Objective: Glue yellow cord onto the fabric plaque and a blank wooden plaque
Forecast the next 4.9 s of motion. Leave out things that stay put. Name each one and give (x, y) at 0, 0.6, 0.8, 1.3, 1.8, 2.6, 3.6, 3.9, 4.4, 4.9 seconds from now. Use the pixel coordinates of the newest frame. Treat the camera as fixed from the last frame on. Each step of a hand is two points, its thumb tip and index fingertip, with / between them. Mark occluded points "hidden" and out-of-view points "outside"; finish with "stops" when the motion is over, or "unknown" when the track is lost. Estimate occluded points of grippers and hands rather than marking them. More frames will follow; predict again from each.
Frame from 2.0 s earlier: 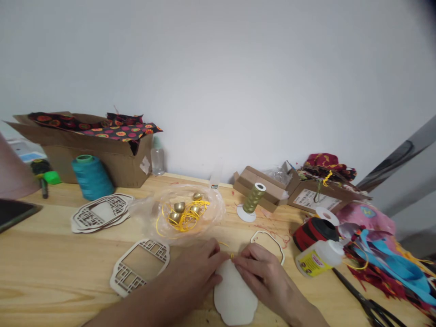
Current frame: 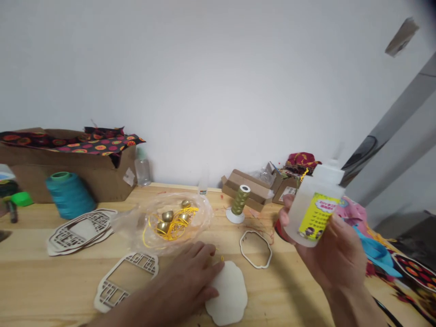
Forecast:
glue bottle with yellow label: (315, 205) (276, 221) (268, 225) (259, 225) (302, 264) (301, 257) stops
short yellow cord piece: (212, 249) (212, 249) (212, 249) (212, 248) (216, 256) (225, 274) (226, 281) (233, 281) (228, 290) (230, 300)
left hand: (214, 292)/(225, 272) (210, 268)/(212, 273) (204, 256)/(202, 267) (204, 255)/(214, 249) (207, 247)/(210, 254) (232, 285)/(230, 273) (235, 289)/(232, 275) (238, 293)/(239, 278) (232, 297)/(234, 294) (230, 300)/(228, 298)
right hand: (331, 209)/(299, 186) (287, 219)/(277, 215) (277, 223)/(277, 210) (269, 218)/(262, 214) (306, 268)/(288, 261) (231, 284)/(227, 281) (237, 292)/(227, 292) (238, 280)/(231, 286) (234, 290)/(223, 315) (235, 303)/(230, 312)

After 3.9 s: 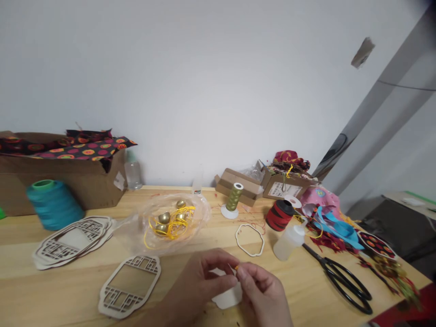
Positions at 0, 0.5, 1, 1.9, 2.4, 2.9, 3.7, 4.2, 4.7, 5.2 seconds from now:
short yellow cord piece: (234, 268) (232, 274) (234, 282) (229, 272) (232, 278) (233, 276) (235, 274) (236, 274) (235, 272) (234, 271)
left hand: (239, 277)/(238, 265) (235, 280)/(236, 278) (234, 283)/(232, 282) (231, 265)/(230, 268) (235, 277)/(234, 290) (232, 298)/(234, 272) (237, 280)/(238, 280) (241, 273)/(238, 285) stops
right hand: (238, 267)/(232, 273) (236, 274)/(227, 298) (238, 284)/(233, 294) (233, 278)/(228, 277) (236, 281)/(232, 282) (232, 294)/(230, 284) (239, 275)/(233, 275) stops

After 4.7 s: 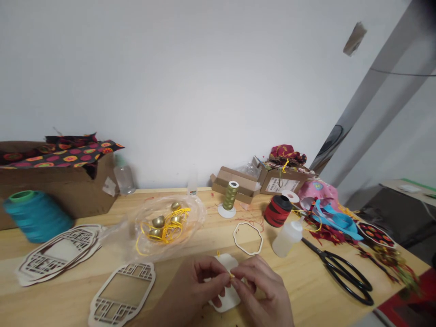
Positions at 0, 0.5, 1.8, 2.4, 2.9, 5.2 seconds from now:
glue bottle with yellow label: (287, 237) (287, 237) (287, 237) (288, 235) (273, 245) (253, 266)
short yellow cord piece: (231, 275) (229, 274) (231, 274) (214, 252) (263, 250) hidden
left hand: (235, 275)/(230, 287) (234, 276)/(232, 289) (228, 274)/(232, 286) (213, 248)/(213, 256) (268, 249)/(265, 256) (224, 285)/(227, 297)
right hand: (234, 277)/(229, 276) (235, 278)/(229, 279) (237, 268)/(231, 292) (279, 241)/(282, 230) (279, 251)/(266, 231) (243, 290)/(244, 262)

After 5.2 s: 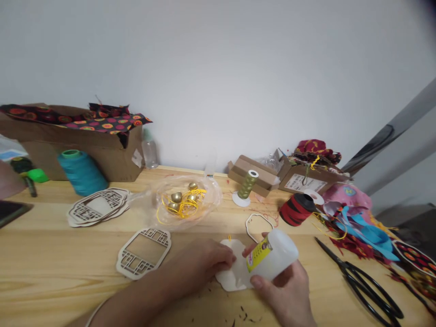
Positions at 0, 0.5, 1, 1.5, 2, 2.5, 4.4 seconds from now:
glue bottle with yellow label: (270, 257) (267, 266) (268, 271) (274, 268) (265, 270) (265, 269) (310, 232)
right hand: (255, 276)/(257, 251) (251, 285)/(254, 254) (247, 292)/(250, 261) (254, 285)/(260, 249) (250, 289)/(254, 252) (249, 288)/(253, 254) (301, 221)/(306, 230)

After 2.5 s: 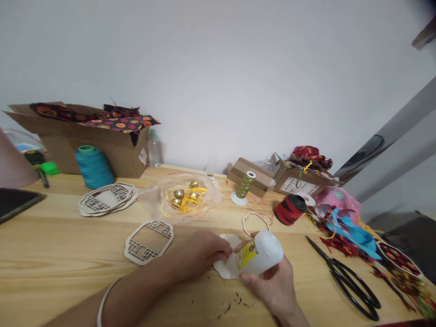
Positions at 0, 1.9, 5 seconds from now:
glue bottle with yellow label: (258, 253) (298, 228) (295, 225)
left hand: (227, 257)/(225, 269) (222, 252)/(229, 256) (238, 268)/(234, 281)
right hand: (244, 271)/(248, 245) (292, 218)/(297, 227) (240, 295)/(228, 273)

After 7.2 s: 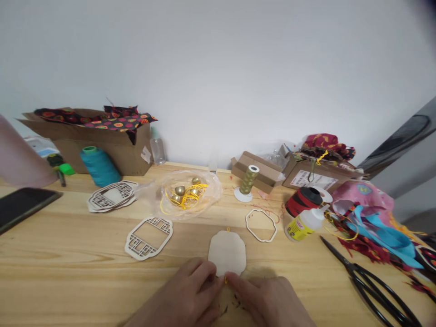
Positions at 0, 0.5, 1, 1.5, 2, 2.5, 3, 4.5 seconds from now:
left hand: (215, 298)/(227, 287) (206, 307)/(227, 280) (209, 319)/(228, 279) (207, 323)/(231, 282) (208, 264)/(223, 246) (208, 267)/(221, 225) (207, 265)/(221, 230) (209, 268)/(221, 233)
right hand: (240, 292)/(227, 280) (245, 278)/(230, 273) (244, 278)/(229, 269) (243, 276)/(229, 266) (247, 264)/(235, 258) (238, 288)/(227, 276) (231, 283)/(228, 283) (238, 243)/(228, 231)

